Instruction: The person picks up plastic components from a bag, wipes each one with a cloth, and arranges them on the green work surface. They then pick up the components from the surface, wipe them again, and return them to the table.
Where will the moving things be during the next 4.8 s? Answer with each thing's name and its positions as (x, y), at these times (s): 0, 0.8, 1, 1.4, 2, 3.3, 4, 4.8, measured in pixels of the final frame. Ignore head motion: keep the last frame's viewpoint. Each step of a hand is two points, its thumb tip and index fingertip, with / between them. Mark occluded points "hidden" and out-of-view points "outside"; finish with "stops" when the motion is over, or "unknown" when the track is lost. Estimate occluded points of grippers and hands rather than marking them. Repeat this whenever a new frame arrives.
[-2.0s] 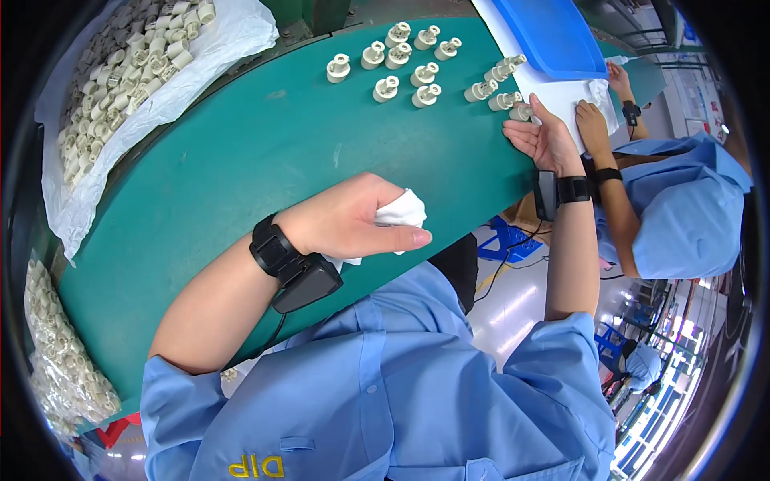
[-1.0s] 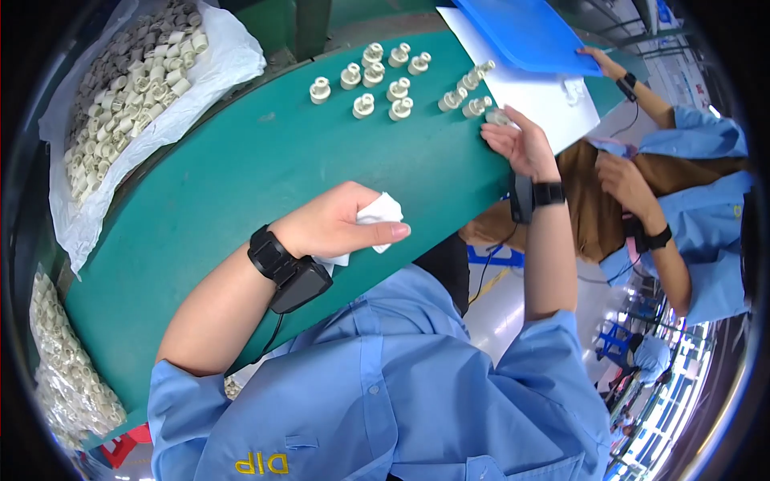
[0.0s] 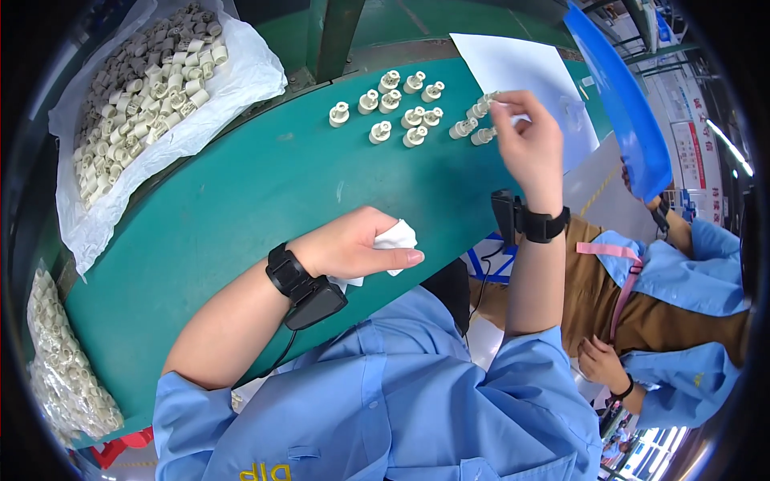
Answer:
cream plastic component: (484, 136) (484, 136) (484, 136) (478, 133) (465, 94) (442, 105) stops
cream plastic component: (490, 99) (490, 99) (490, 99) (490, 99) (490, 99) (490, 99) (488, 99) (467, 79)
left hand: (418, 260)/(395, 267) (418, 262)/(392, 271) (417, 265)/(386, 269) (414, 268)/(379, 271) (419, 267)/(390, 268) stops
right hand: (483, 112)/(493, 105) (493, 120)/(484, 130) (492, 121)/(480, 132) (491, 122)/(478, 131) (488, 90)/(484, 86) (498, 82)/(492, 101) (491, 85)/(486, 101) (469, 76)/(476, 75)

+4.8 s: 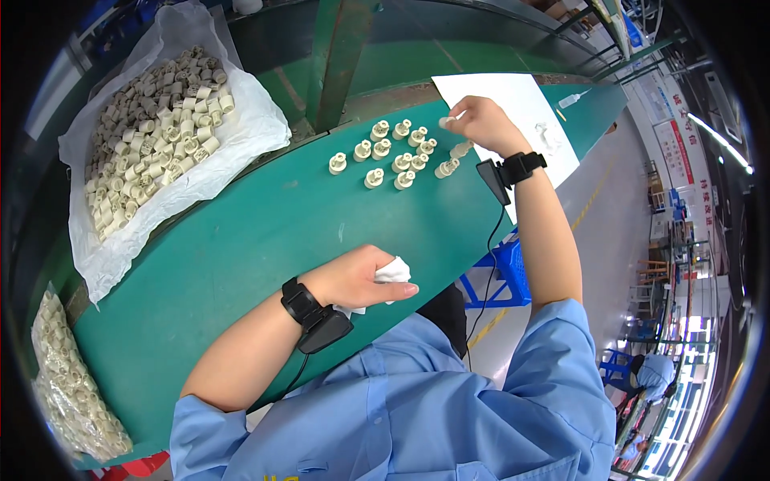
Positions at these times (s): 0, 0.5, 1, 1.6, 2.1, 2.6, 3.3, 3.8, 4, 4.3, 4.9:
cream plastic component: (448, 121) (431, 132) stops
cream plastic component: (461, 149) (461, 149) (460, 149) (461, 151) (459, 151) (429, 115) (415, 121) stops
right hand: (450, 118)/(456, 116) (437, 134)/(439, 121) (458, 133)/(463, 146) (458, 139)/(468, 150) (456, 140)/(463, 151) (436, 108)/(438, 108) (449, 139)/(455, 148) (442, 158)/(445, 160) (441, 160)/(444, 160) (442, 159)/(444, 159) (437, 149)/(442, 168)

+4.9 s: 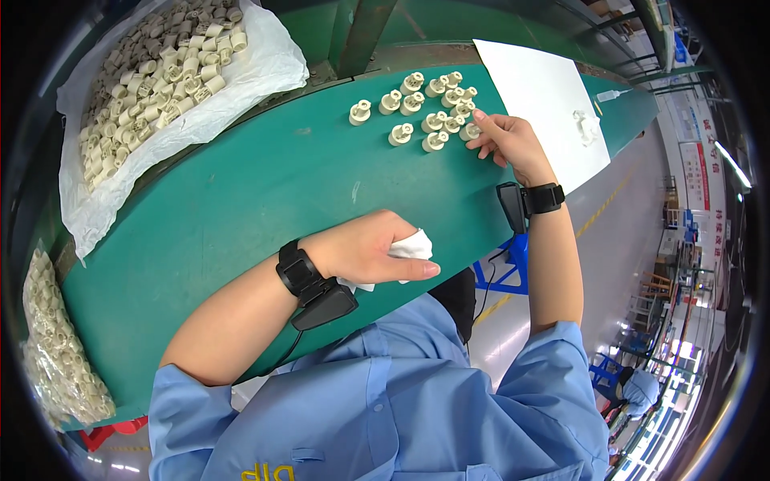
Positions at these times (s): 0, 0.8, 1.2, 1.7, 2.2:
left hand: (434, 272)/(400, 273) (423, 276)/(396, 277) (423, 272)/(397, 276) (422, 258)/(414, 259) (421, 270)/(421, 254)
right hand: (474, 113)/(476, 136) (529, 122)/(507, 122) (531, 124)/(515, 128) (525, 123)/(509, 129) (525, 122)/(509, 127)

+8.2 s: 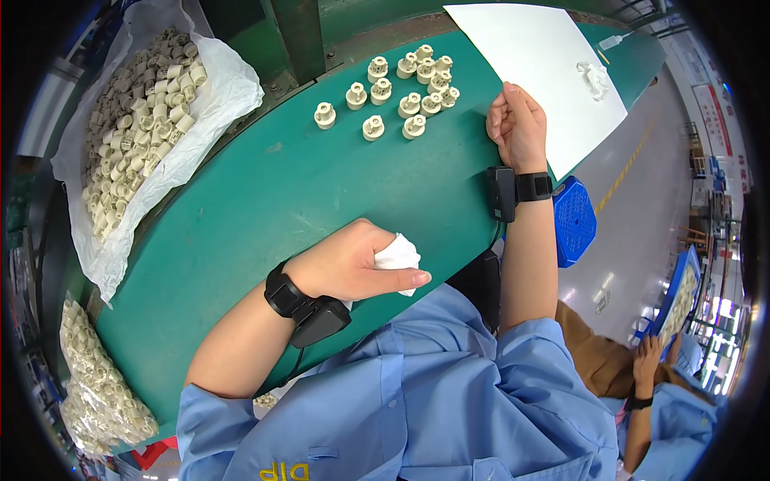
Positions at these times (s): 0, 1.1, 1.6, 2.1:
white wiping cloth: (397, 255) (396, 234) (399, 249) (397, 252)
left hand: (421, 281)/(406, 285) (416, 265)/(411, 248) (414, 270)/(410, 272) (416, 267)/(406, 275)

